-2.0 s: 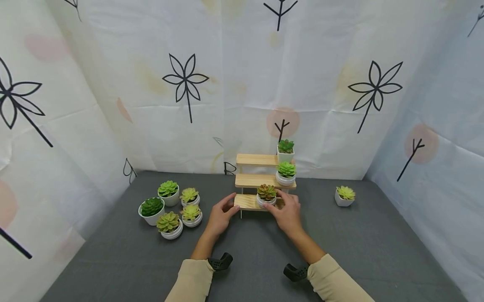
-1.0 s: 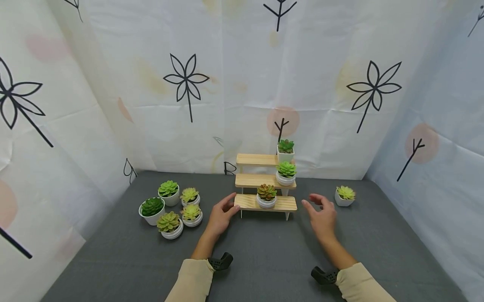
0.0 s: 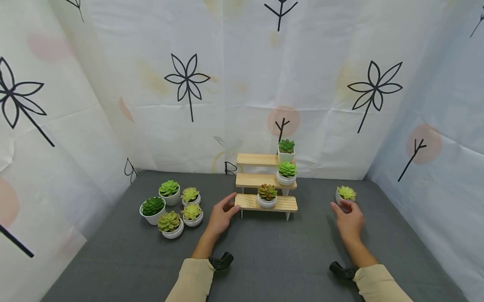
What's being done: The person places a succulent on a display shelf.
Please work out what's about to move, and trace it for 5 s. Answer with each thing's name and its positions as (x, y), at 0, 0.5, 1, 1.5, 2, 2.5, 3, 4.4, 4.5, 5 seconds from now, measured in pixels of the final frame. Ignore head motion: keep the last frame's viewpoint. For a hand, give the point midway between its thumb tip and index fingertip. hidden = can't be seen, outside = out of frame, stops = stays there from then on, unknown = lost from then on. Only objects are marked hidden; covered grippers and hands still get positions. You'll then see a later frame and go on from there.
light green succulent in square white pot: (346, 195) (345, 196) (346, 195) (346, 195) (345, 196) (335, 200) (323, 201) (296, 198) (294, 198) (290, 198)
right hand: (338, 203) (346, 203) (351, 201) (353, 199) (351, 200) (341, 203) (330, 204) (302, 198) (301, 198) (297, 198)

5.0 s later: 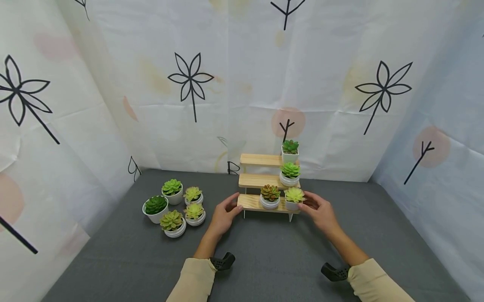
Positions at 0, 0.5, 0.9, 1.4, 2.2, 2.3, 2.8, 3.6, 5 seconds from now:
left hand: (239, 201) (239, 201) (239, 201) (239, 201) (239, 201) (239, 201) (238, 203) (226, 212) (165, 224)

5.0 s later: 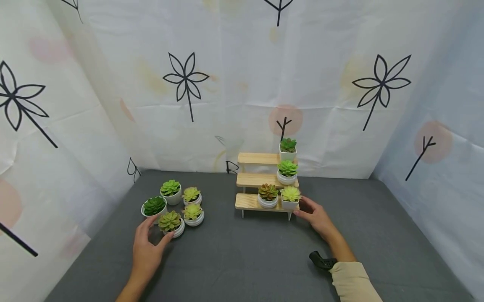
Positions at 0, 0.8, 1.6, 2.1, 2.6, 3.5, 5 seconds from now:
olive green succulent in round ribbed pot: (171, 225) (171, 224) (171, 225) (165, 229) (165, 227) (188, 205) (230, 176)
left hand: (163, 225) (166, 224) (167, 225) (162, 230) (163, 226) (187, 206) (231, 179)

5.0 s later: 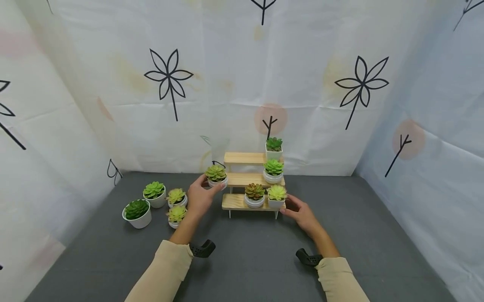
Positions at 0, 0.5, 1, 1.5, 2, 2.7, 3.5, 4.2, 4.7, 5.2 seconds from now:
olive green succulent in round ribbed pot: (216, 176) (226, 173) (230, 172) (236, 172) (245, 171) (251, 170) stops
left hand: (217, 179) (226, 175) (226, 175) (229, 177) (237, 176) (243, 174) (232, 177) (215, 186) (205, 200) (187, 208)

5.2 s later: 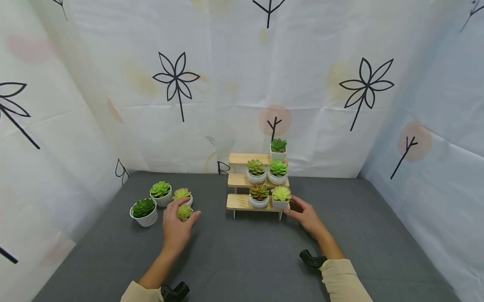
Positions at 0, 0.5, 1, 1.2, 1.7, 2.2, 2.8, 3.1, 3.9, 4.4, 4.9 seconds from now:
yellow-green succulent in round ribbed pot: (185, 216) (185, 216) (184, 216) (184, 216) (184, 216) (185, 217) (189, 210) (193, 201) (199, 174) (205, 167) (215, 160)
left hand: (192, 207) (184, 212) (180, 213) (179, 215) (179, 216) (181, 218) (185, 211) (190, 204) (196, 175) (203, 168) (212, 160)

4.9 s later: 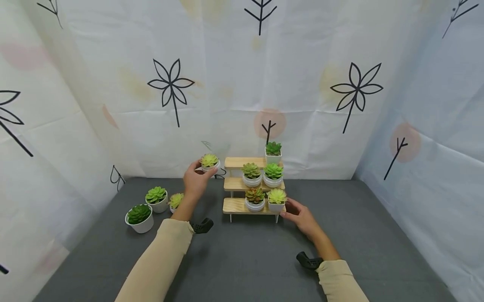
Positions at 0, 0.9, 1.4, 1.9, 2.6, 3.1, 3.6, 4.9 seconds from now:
yellow-green succulent in round ribbed pot: (210, 164) (227, 155) (230, 154) (236, 154) (243, 153) (247, 153) (249, 153) (251, 153)
left hand: (208, 164) (225, 155) (225, 157) (230, 156) (232, 157) (233, 159) (238, 158) (233, 160)

